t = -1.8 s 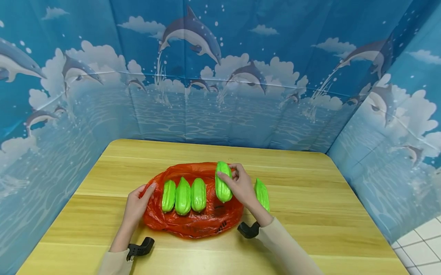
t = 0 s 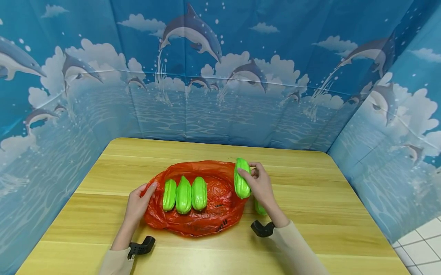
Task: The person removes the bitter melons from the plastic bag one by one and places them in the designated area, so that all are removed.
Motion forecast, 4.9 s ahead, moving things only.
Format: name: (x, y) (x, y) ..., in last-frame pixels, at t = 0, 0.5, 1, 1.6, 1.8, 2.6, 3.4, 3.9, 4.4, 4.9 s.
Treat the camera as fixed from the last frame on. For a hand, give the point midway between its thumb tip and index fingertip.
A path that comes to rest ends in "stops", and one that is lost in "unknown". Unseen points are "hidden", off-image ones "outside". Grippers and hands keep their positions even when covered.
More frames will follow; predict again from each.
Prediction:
green bitter melon: (242, 178) (247, 180) (253, 181) (260, 180) (263, 180) (273, 184) (276, 189) (277, 191) stops
right hand: (249, 167) (254, 169) (260, 169) (268, 169) (271, 170) (281, 174) (285, 179) (286, 180) stops

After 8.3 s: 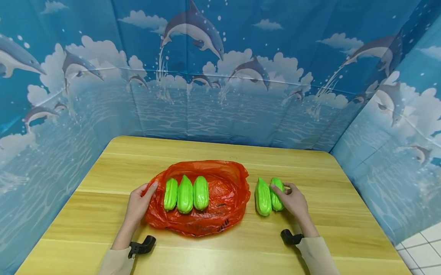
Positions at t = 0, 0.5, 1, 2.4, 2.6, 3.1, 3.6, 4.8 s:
right hand: (285, 185) (286, 185) (292, 181) (277, 173) (273, 173) (265, 173) (255, 173) (234, 174)

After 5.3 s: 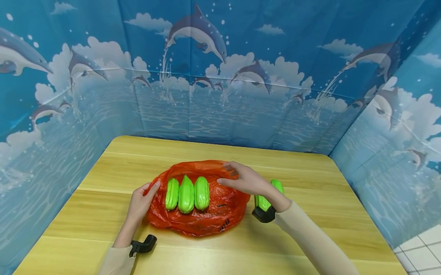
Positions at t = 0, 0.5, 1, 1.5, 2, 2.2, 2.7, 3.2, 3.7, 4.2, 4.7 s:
right hand: (227, 173) (219, 172) (215, 174) (212, 175) (211, 177) (210, 178) (209, 180) (208, 181) unknown

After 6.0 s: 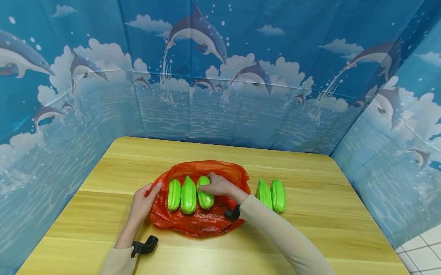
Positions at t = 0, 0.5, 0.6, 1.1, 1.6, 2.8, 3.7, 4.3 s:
green bitter melon: (205, 192) (206, 191) (206, 190) (205, 190) (206, 189) (207, 187) (210, 182) (215, 180)
right hand: (209, 184) (211, 181) (211, 180) (210, 179) (211, 178) (211, 176) (216, 171) (221, 169)

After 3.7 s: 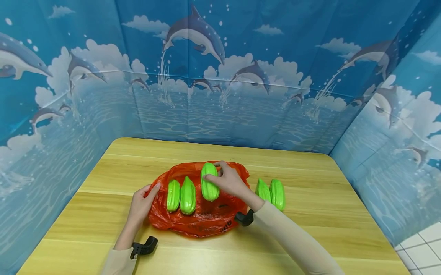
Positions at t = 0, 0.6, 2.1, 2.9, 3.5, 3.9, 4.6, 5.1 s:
green bitter melon: (209, 182) (214, 180) (226, 177) (232, 176) (238, 174) (244, 174) (254, 173) (262, 175)
right hand: (215, 171) (220, 169) (231, 164) (238, 164) (244, 162) (250, 162) (262, 161) (269, 164)

